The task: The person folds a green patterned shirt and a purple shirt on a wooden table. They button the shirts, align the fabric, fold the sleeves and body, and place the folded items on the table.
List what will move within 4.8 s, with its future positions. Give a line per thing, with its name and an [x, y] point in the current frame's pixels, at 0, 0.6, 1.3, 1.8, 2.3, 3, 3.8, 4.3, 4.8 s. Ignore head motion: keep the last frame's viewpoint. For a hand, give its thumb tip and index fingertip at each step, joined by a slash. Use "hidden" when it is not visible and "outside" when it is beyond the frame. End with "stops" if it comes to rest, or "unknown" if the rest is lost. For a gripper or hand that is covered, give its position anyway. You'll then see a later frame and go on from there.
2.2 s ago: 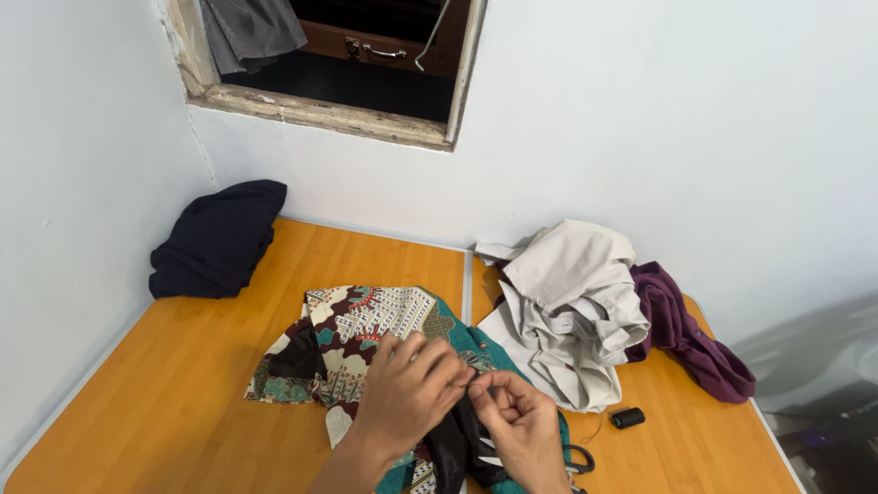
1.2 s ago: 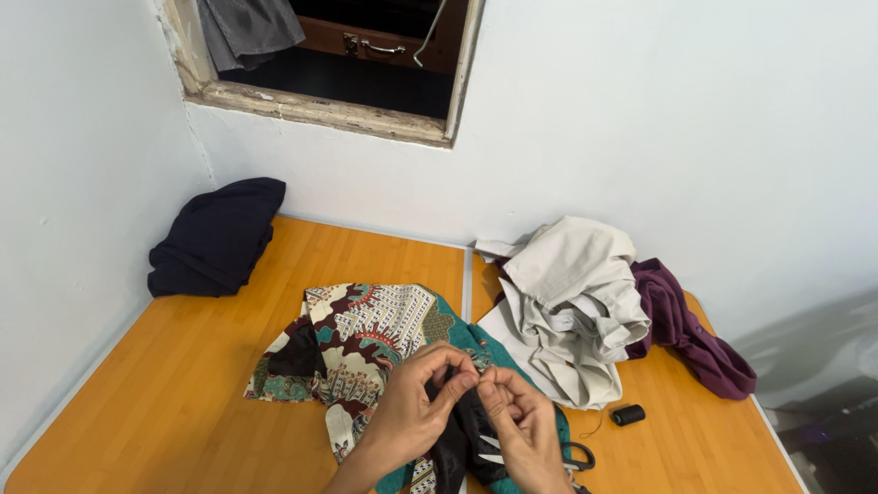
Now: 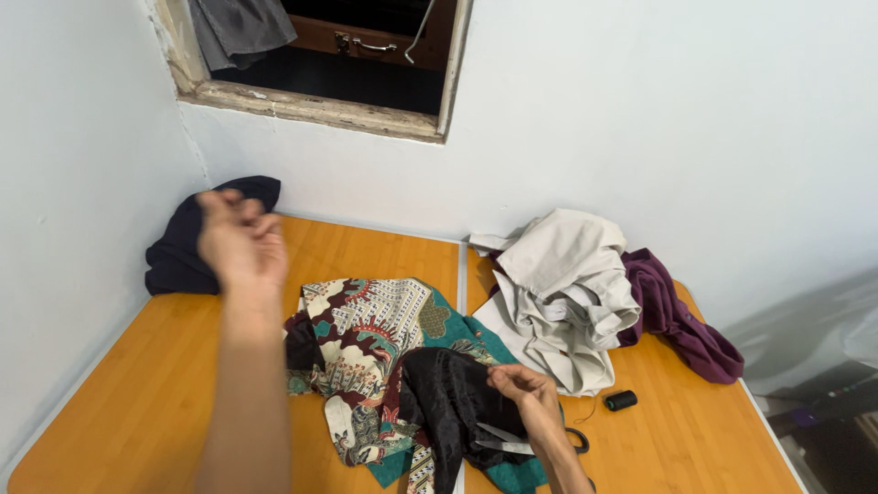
green patterned shirt: [401, 368] [401, 368] [401, 368] [401, 368] [401, 368] [401, 368] [427, 356] [394, 355] [399, 368]
black-handled scissors: [532, 446] [532, 446] [532, 446] [574, 453] [639, 457] [630, 482] stops
needle with black thread: [488, 369] [569, 377] [644, 384] [619, 441] hidden hidden hidden hidden hidden
left hand: [195, 192]/[222, 194] [402, 299]/[411, 273] [479, 370]/[475, 367] [554, 474]/[557, 441] [617, 486]/[603, 464] [616, 459]/[611, 451] [479, 262]/[474, 253] [366, 266]/[352, 245] [432, 319]/[435, 270]
right hand: [495, 374]/[489, 374] [531, 360]/[524, 361] [662, 400]/[660, 400] [628, 453]/[632, 448] [685, 452]/[690, 438] [661, 452]/[666, 445] [500, 384]/[503, 373] [441, 346]/[442, 349] [470, 327]/[471, 305]

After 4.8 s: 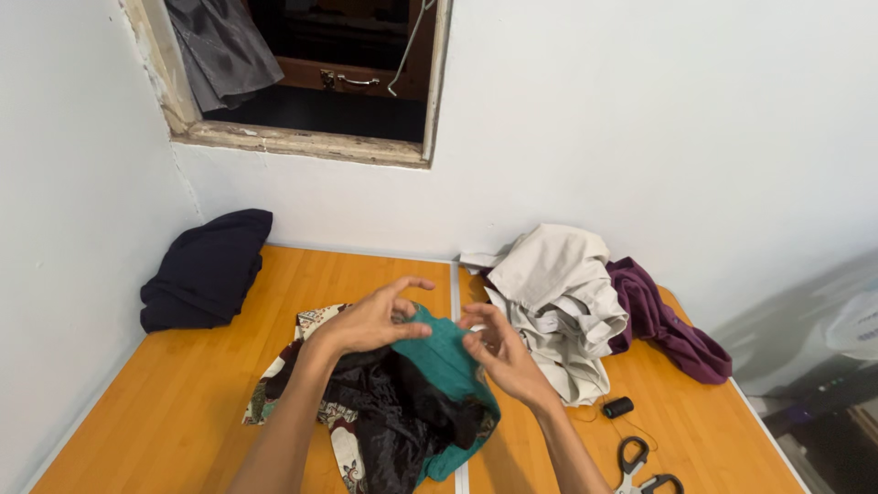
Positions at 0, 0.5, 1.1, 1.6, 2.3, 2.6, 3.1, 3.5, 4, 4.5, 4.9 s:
green patterned shirt: [401, 387] [397, 385] [420, 358] [390, 308] [416, 387] [420, 391] [416, 396] [412, 397] [428, 396] stops
left hand: [430, 335]/[430, 288] [414, 351]/[405, 311] [428, 234]/[428, 218] [384, 152]/[389, 142] [393, 333]/[384, 366] [417, 313]/[408, 302] [379, 356]/[387, 346] [322, 336]/[315, 326] [395, 349]/[403, 347] [409, 404]/[405, 398] [400, 417]/[399, 408]
right hand: [467, 341]/[466, 320] [484, 363]/[485, 347] [489, 309]/[494, 296] [426, 349]/[429, 346] [499, 308]/[487, 314] [521, 327]/[528, 306] [457, 387]/[476, 398] [469, 365]/[479, 366] [465, 372]/[458, 367] [455, 402]/[471, 382] [471, 364]/[467, 370]

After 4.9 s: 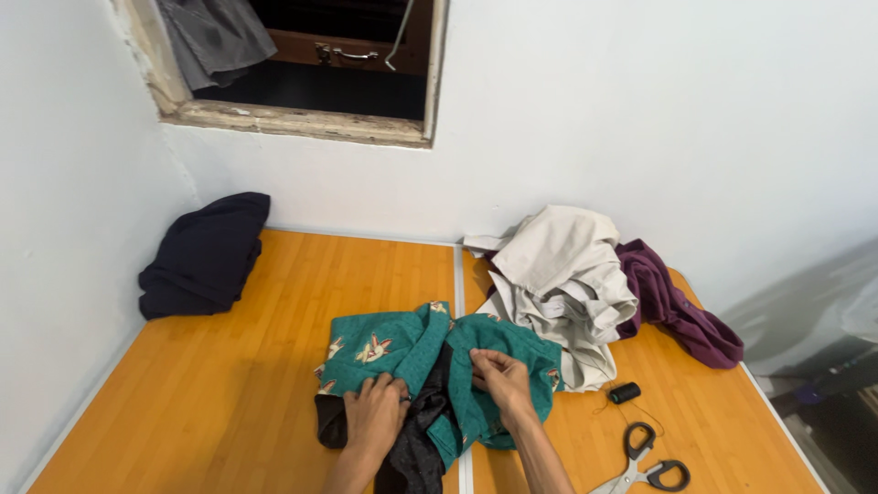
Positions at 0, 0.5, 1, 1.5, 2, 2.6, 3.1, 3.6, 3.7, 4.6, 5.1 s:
left hand: [403, 405]/[402, 396] [435, 350]/[426, 353] [431, 360]/[434, 366] [430, 361]/[436, 373] [433, 367]/[438, 378] [446, 376]/[443, 377] [436, 366]/[439, 370] [435, 366]/[441, 370] [437, 362]/[442, 371] [445, 353]/[444, 346] [440, 397]/[435, 383]
right hand: [475, 351]/[470, 358] [453, 363]/[463, 352] [446, 370]/[463, 354] [448, 374]/[467, 353] [448, 379]/[469, 360] [443, 383]/[460, 360] [446, 376]/[453, 360] [447, 376]/[447, 370] [448, 377]/[449, 372] [449, 384]/[458, 371] [476, 381]/[477, 377]

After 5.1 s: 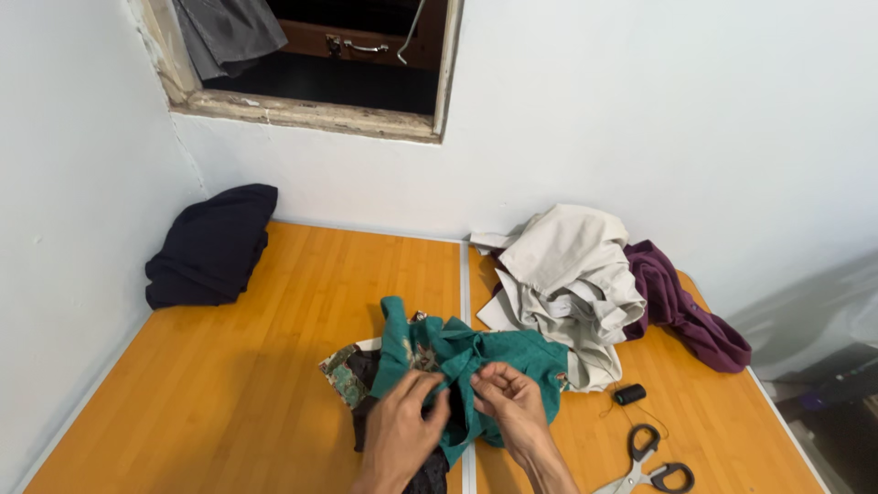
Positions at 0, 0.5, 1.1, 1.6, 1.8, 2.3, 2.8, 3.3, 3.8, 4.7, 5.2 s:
green patterned shirt: [450, 377] [451, 375] [451, 375] [452, 375] [450, 382] [450, 389] [447, 361] [437, 363] [428, 343] [518, 97] [431, 282]
left hand: [442, 391]/[437, 377] [450, 381]/[442, 373] [449, 389]/[449, 380] [459, 376]/[459, 363] [434, 351]/[432, 326] [409, 353]/[406, 350] [391, 284]/[391, 269] [396, 296]/[427, 295] [364, 269]/[368, 251] outside [362, 179]/[356, 165]
right hand: [477, 376]/[478, 372] [472, 391]/[471, 369] [471, 387]/[473, 364] [459, 393]/[468, 356] [478, 364]/[482, 344] [470, 345]/[480, 361] [515, 371]/[523, 335] [457, 352]/[453, 328] [507, 296]/[507, 295] outside [520, 173]/[521, 172]

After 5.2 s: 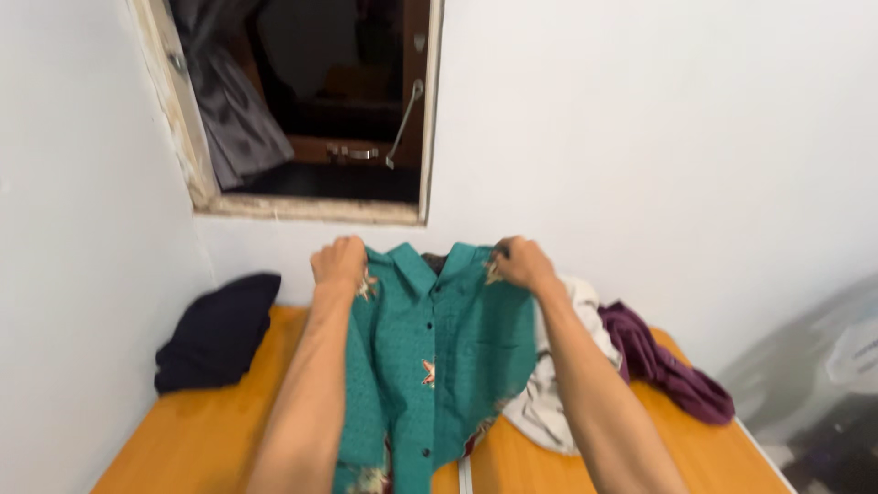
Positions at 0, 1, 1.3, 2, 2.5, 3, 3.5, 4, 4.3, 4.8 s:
green patterned shirt: [428, 357] [387, 418] [390, 422] [418, 437] [424, 443] [411, 404] [395, 443] [402, 456] stops
left hand: [364, 270]/[359, 258] [464, 428]/[453, 431] [431, 333]/[442, 341] [382, 389]/[381, 381] [430, 401]/[421, 388] [412, 310]/[403, 277] outside/[415, 465] [407, 462]/[405, 445] [397, 425]/[397, 428] [410, 390]/[402, 408]
right hand: [496, 255]/[498, 254] [464, 347]/[464, 345] [455, 391]/[476, 358] outside [467, 460]/[472, 451] [451, 447]/[466, 434] [486, 490]/outside [463, 444]/[466, 441] [447, 435]/[455, 424] [435, 418]/[427, 432]

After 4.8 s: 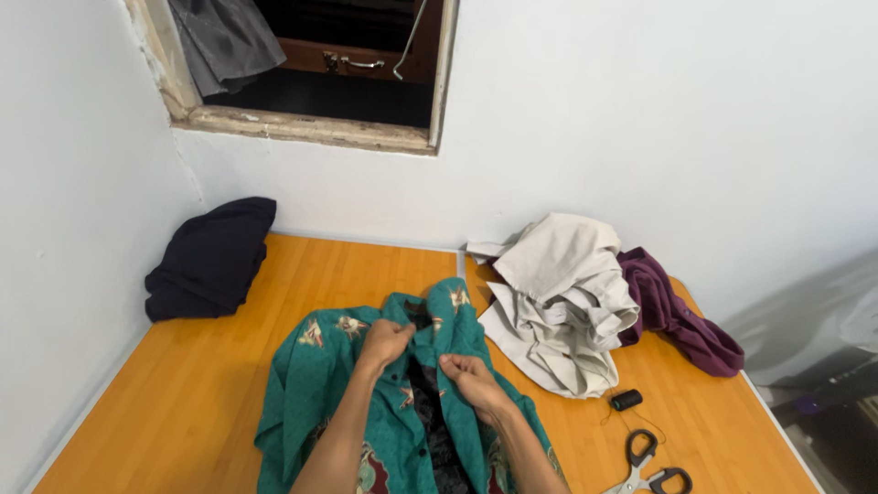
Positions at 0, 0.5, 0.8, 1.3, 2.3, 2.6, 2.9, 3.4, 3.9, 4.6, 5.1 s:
left hand: [414, 326]/[405, 343] [431, 287]/[423, 302] [432, 285]/[419, 297] [433, 283]/[420, 297] [433, 393]/[432, 380] [416, 374]/[415, 366] [421, 366]/[413, 362] [422, 385]/[414, 384] [420, 374]/[420, 383] [424, 380]/[425, 384] [424, 367]/[423, 374]
right hand: [439, 357]/[430, 368] [442, 334]/[441, 333] [444, 348]/[441, 336] [444, 350]/[445, 339] [443, 384]/[445, 392] [444, 382]/[441, 382] [440, 379]/[442, 382] [440, 379]/[441, 382] [431, 381]/[427, 384] [435, 388]/[434, 386] [430, 382]/[437, 377]

